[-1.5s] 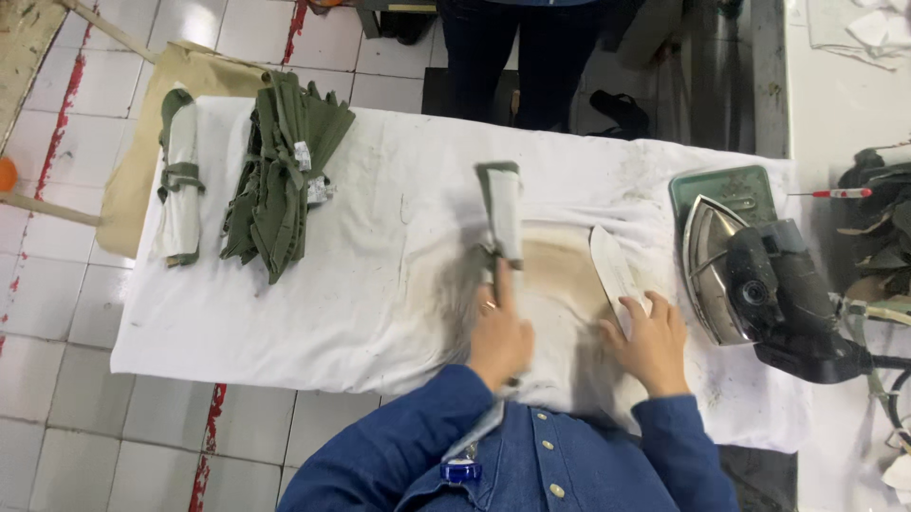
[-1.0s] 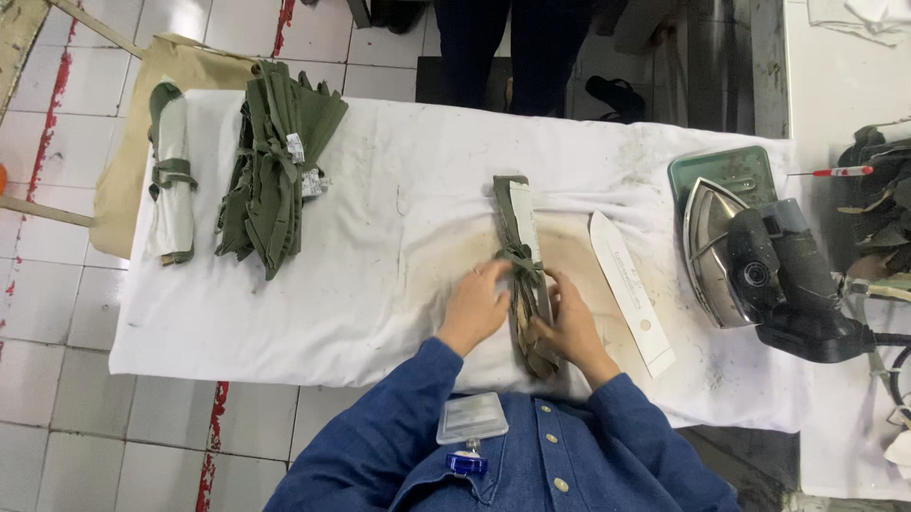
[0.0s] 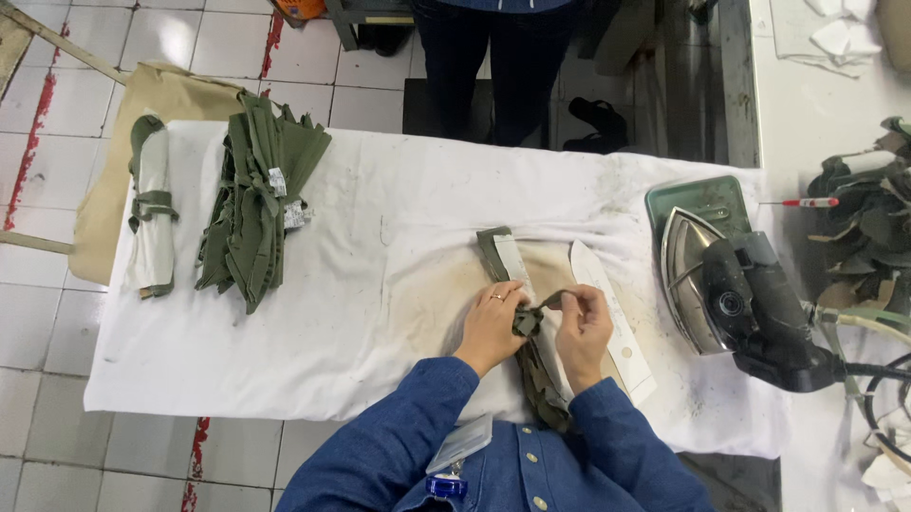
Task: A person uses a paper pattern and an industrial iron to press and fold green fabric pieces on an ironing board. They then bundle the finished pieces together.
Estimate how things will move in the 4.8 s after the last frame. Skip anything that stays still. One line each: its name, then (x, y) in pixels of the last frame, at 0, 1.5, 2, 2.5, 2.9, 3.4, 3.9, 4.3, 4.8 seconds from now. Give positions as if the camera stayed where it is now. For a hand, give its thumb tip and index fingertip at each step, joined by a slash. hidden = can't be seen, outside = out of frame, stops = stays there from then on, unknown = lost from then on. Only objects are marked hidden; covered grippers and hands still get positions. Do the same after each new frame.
black industrial steam iron: (739, 299) (744, 257) (746, 267) stops
stack of green fabric pieces: (524, 327) (523, 322) (524, 322) (531, 320) (536, 317) (548, 306) (554, 311) (550, 321) (543, 318)
green fabric tie strip: (532, 316) (552, 341) (432, 342) stops
tan fabric strip with yellow sticker: hidden hidden hidden hidden hidden (528, 328) (530, 302) (526, 280) (491, 334)
left hand: (523, 341)/(524, 305) (490, 299)/(507, 297) (433, 303)/(406, 269) (525, 331)/(513, 293) (523, 338)/(501, 271) (529, 339)/(504, 279) (523, 301)/(515, 319) (532, 283)/(508, 277) (472, 267)/(454, 262)
right hand: (569, 294)/(565, 291) (752, 254)/(787, 246) (527, 349)/(536, 317) (564, 325)/(568, 309) (534, 363)/(543, 316) (567, 326)/(567, 318) (551, 331)/(555, 322) (523, 316)/(538, 288) (530, 287)/(536, 272)

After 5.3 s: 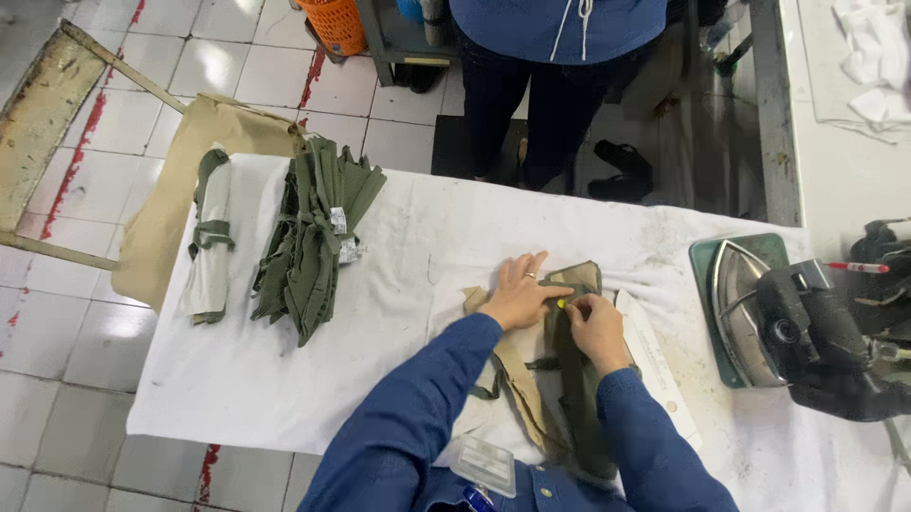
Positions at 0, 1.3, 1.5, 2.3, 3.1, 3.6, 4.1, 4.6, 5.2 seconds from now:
stack of green fabric pieces: (578, 373) (594, 373) (610, 352) (589, 342) (591, 368) (482, 244) (446, 251) (447, 253) (465, 254)
stack of green fabric pieces: hidden hidden hidden (556, 312) (556, 312) (556, 312) (556, 312) (556, 312) (566, 328)
left hand: (548, 311)/(567, 290) (568, 311)/(567, 285) (611, 345)/(595, 317) (554, 384)/(560, 351) (524, 386)/(524, 374) (402, 247)/(392, 227) (483, 225)/(484, 235) (486, 244)/(484, 244) (508, 235)/(489, 241)
right hand: (571, 306)/(574, 307) (580, 317)/(592, 309) (613, 303)/(612, 294) (624, 332)/(656, 301) (654, 338)/(659, 334) (536, 246)/(551, 237) (507, 236)/(493, 248) (501, 255)/(502, 253) (548, 262)/(555, 242)

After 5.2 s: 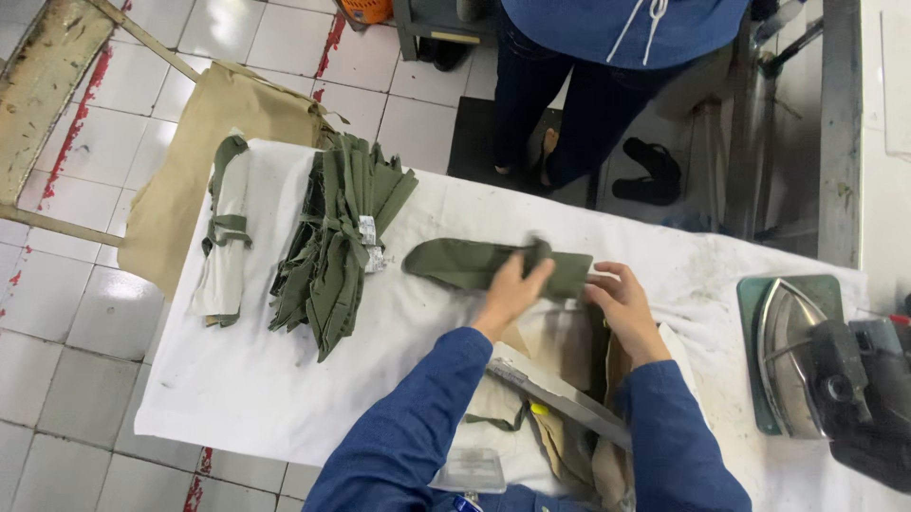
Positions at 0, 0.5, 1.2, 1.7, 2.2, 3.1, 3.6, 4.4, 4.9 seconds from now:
stack of green fabric pieces: (612, 375) (616, 385) (633, 424) (630, 418) (627, 416) (636, 404) (621, 377) (602, 395) (607, 393)
tan fabric strip with yellow sticker: hidden (636, 387) (567, 406) (566, 421) stops
left hand: (551, 260)/(524, 258) (608, 372)/(607, 344) (538, 382)/(555, 375) (587, 333)/(610, 320) (609, 315)/(605, 301) (623, 331)/(621, 327) (525, 340)/(521, 335) (569, 361)/(521, 328) (549, 357)/(543, 351)
right hand: (588, 289)/(597, 266) (603, 371)/(639, 354) (617, 350)/(615, 338) (618, 333)/(625, 332) (616, 333)/(619, 328) (624, 406)/(660, 385) (676, 387)/(687, 364) (573, 342)/(571, 358) (556, 354)/(564, 369)

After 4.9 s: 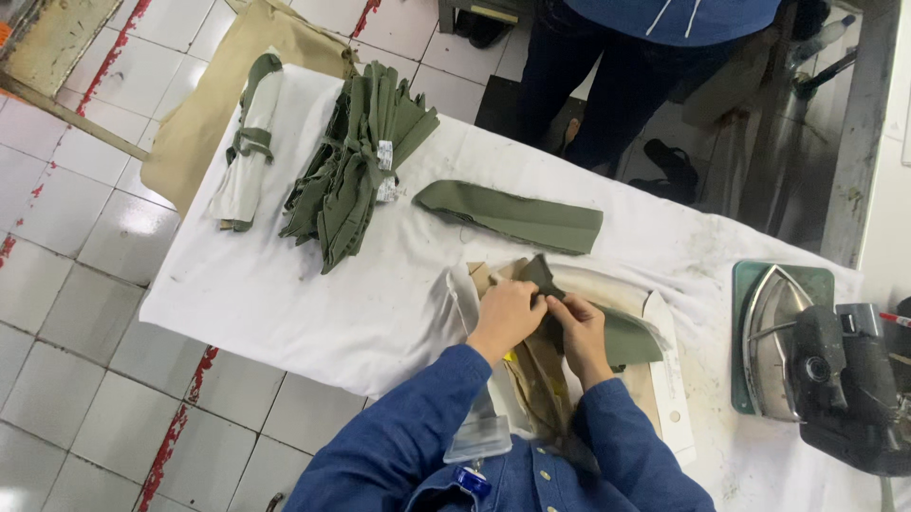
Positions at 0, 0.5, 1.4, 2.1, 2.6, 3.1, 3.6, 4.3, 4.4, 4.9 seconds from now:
stack of green fabric pieces: (510, 218) (510, 218) (510, 218) (510, 218) (510, 218) (544, 228) (580, 238) stops
stack of green fabric pieces: (591, 321) (571, 301) (579, 317) (566, 306) (541, 330) (510, 210) (584, 227) stops
tan fabric strip with yellow sticker: (548, 373) (548, 373) (548, 373) (548, 373) (548, 373) (548, 373) (548, 373) (520, 367) (514, 379) (548, 353)
white fabric strip: (488, 370) (488, 370) (488, 370) (488, 370) (488, 370) (488, 370) (488, 370) (503, 352) (520, 356) (580, 386)
small white printed label: hidden hidden hidden hidden hidden hidden hidden hidden (483, 316) (566, 361)
left hand: (541, 295)/(536, 293) (492, 294)/(495, 298) (511, 300)/(495, 287) (496, 270)/(488, 291) (475, 318)/(489, 303) (448, 199)/(432, 175) (522, 199)/(496, 185) (405, 317)/(390, 288) (429, 331)/(419, 290) (564, 365)/(557, 359)
right hand: (549, 300)/(554, 314) (584, 290)/(580, 284) (517, 307)/(515, 306) (572, 301)/(571, 300) (607, 348)/(599, 325) (570, 231)/(585, 202) (643, 247)/(656, 252) (491, 345)/(485, 339) (506, 356)/(492, 332) (584, 387)/(567, 374)

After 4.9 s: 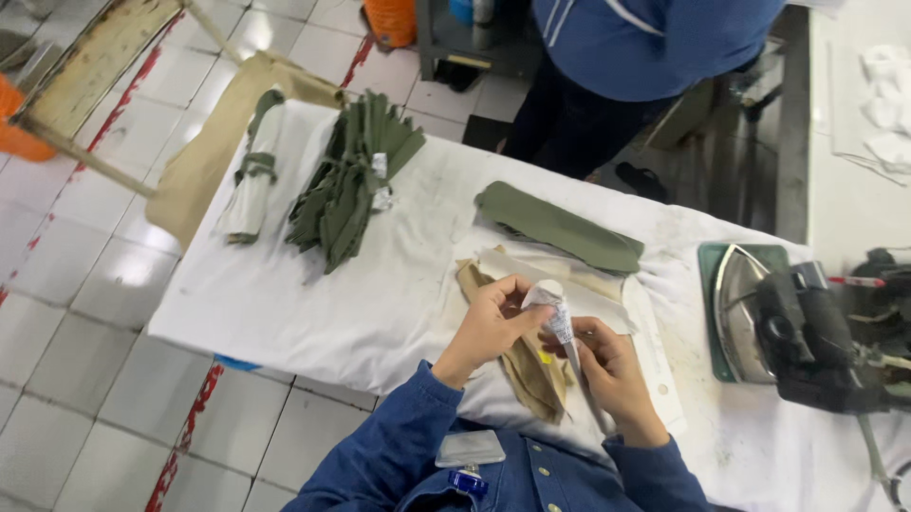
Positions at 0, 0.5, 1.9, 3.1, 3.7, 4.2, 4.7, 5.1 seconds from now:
white fabric strip: (572, 356) (589, 391) (624, 362) hidden (647, 312) (639, 321) (576, 315) (619, 373)
small white printed label: (554, 313) (597, 340) hidden hidden hidden (642, 351) (678, 325) (703, 306)
left hand: (551, 309)/(545, 305) (591, 331)/(582, 326) (637, 298)/(607, 321) (680, 310)/(663, 330) (636, 275)/(617, 293) (622, 266)/(607, 286) (521, 243)/(527, 250) (576, 334)/(571, 310)
right hand: (572, 341)/(556, 331) (626, 361)/(627, 336) (639, 346)/(643, 310) (679, 339)/(679, 320) (687, 326)/(685, 331) (668, 363)/(653, 347) (647, 389)/(629, 380) (714, 316)/(721, 283)

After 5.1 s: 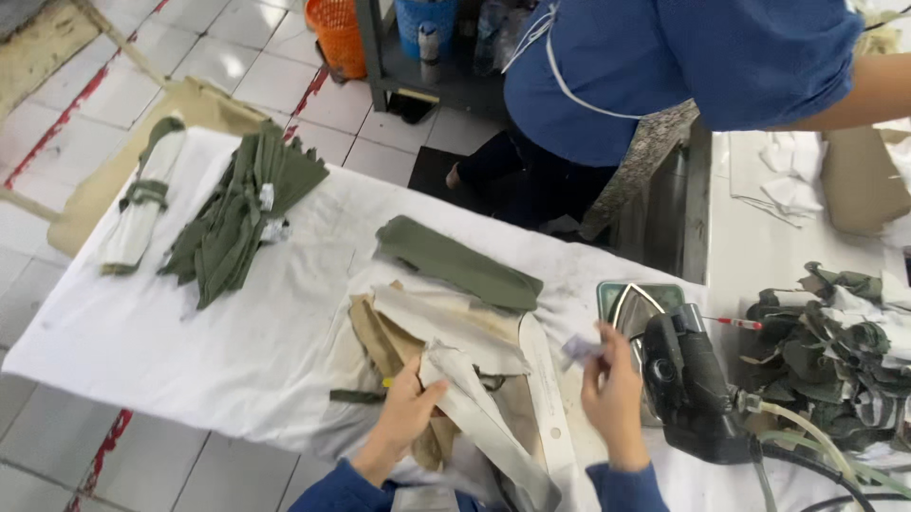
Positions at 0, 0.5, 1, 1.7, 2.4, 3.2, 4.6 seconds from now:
tan fabric strip with yellow sticker: (382, 363) (382, 363) (382, 363) (382, 363) (382, 363) (376, 380) (298, 380)
tan fabric strip with yellow sticker: (408, 356) (408, 356) (408, 356) (408, 356) (408, 356) (390, 381) (298, 387)
white fabric strip: (487, 424) (450, 449) (393, 435) (333, 379) (351, 293) (355, 286) (278, 343)
white fabric strip: (453, 330) (453, 330) (399, 308) (324, 310) (319, 274) (320, 269) (231, 306)
small white printed label: (581, 350) (535, 335) (528, 342) stops
left hand: (446, 382)/(446, 354) (403, 428)/(402, 401) (340, 415)/(338, 392) (292, 339)/(292, 323) (329, 287)/(322, 301) (299, 426)/(317, 404) (296, 337)/(325, 335)
right hand: (589, 361)/(594, 328) (539, 344)/(545, 307) (445, 322)/(449, 311) (384, 326)/(398, 291) (369, 321)/(373, 311) (340, 314)/(357, 306) (257, 384)/(258, 361)

